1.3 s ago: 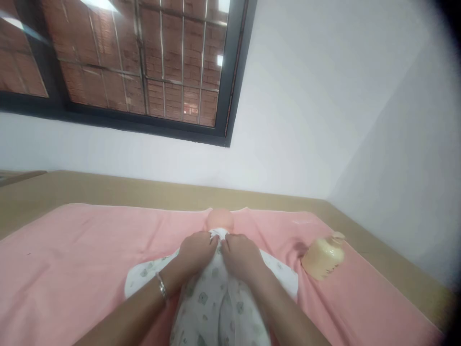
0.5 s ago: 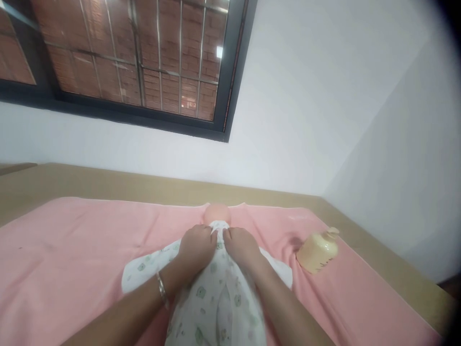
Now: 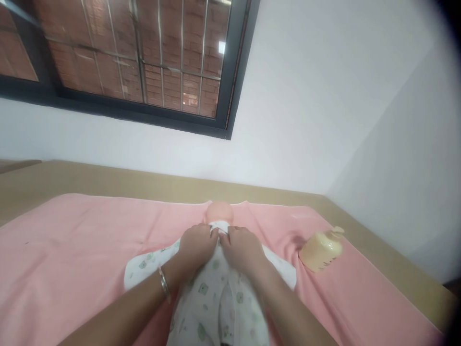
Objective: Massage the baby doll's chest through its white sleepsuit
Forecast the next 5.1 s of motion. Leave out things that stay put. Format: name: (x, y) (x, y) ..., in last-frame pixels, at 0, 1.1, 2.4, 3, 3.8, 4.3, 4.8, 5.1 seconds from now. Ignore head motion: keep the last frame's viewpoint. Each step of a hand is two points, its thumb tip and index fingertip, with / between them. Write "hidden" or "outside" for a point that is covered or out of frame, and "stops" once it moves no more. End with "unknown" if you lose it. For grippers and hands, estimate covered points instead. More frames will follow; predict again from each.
baby doll in white patterned sleepsuit: (218, 278) (219, 272) (219, 276) (219, 275) (219, 274) (218, 273) stops

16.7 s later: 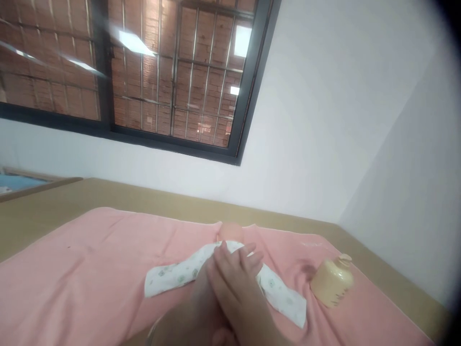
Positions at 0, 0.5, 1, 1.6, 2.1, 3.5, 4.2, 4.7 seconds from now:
right hand: (207, 313)/(205, 267) (197, 330)/(189, 296) (197, 319)/(180, 301) (192, 345)/(184, 311) (222, 298)/(222, 252) (222, 278)/(206, 271) (229, 270)/(222, 252) (227, 274)/(222, 254)

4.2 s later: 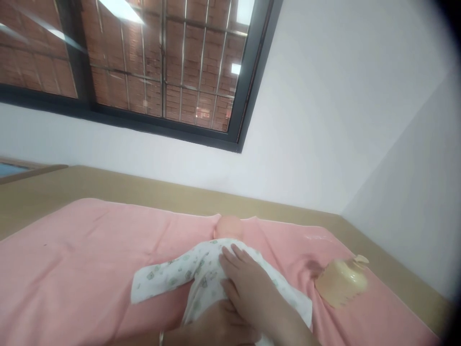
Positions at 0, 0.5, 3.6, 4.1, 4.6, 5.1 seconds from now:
baby doll in white patterned sleepsuit: (223, 288) (225, 289) (223, 280) (221, 280) (230, 266) (225, 269)
right hand: (226, 276)/(218, 254) (224, 280)/(219, 255) (222, 271)/(218, 249) (223, 263)/(216, 245) (242, 250)/(242, 260) (235, 246)/(236, 259)

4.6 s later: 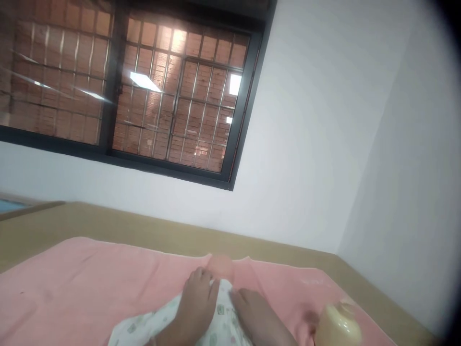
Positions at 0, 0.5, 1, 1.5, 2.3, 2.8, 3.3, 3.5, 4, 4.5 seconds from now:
baby doll in white patterned sleepsuit: (220, 315) (216, 321) (216, 345) outside outside outside outside outside outside outside
left hand: (213, 280)/(214, 287) (216, 286)/(210, 301) (218, 293)/(211, 306) (217, 295)/(212, 309) (219, 293)/(212, 306) (217, 293)/(213, 302) (216, 296)/(210, 308) (214, 298)/(214, 306) (213, 291)/(212, 301) (214, 290)/(211, 303)
right hand: (233, 294)/(234, 309) (227, 290)/(228, 309) (224, 288)/(228, 305) (224, 287)/(229, 305) (226, 289)/(229, 305) (231, 293)/(232, 306) (231, 303)/(230, 310) (234, 291)/(233, 309) (232, 293)/(233, 310) (232, 297)/(233, 310)

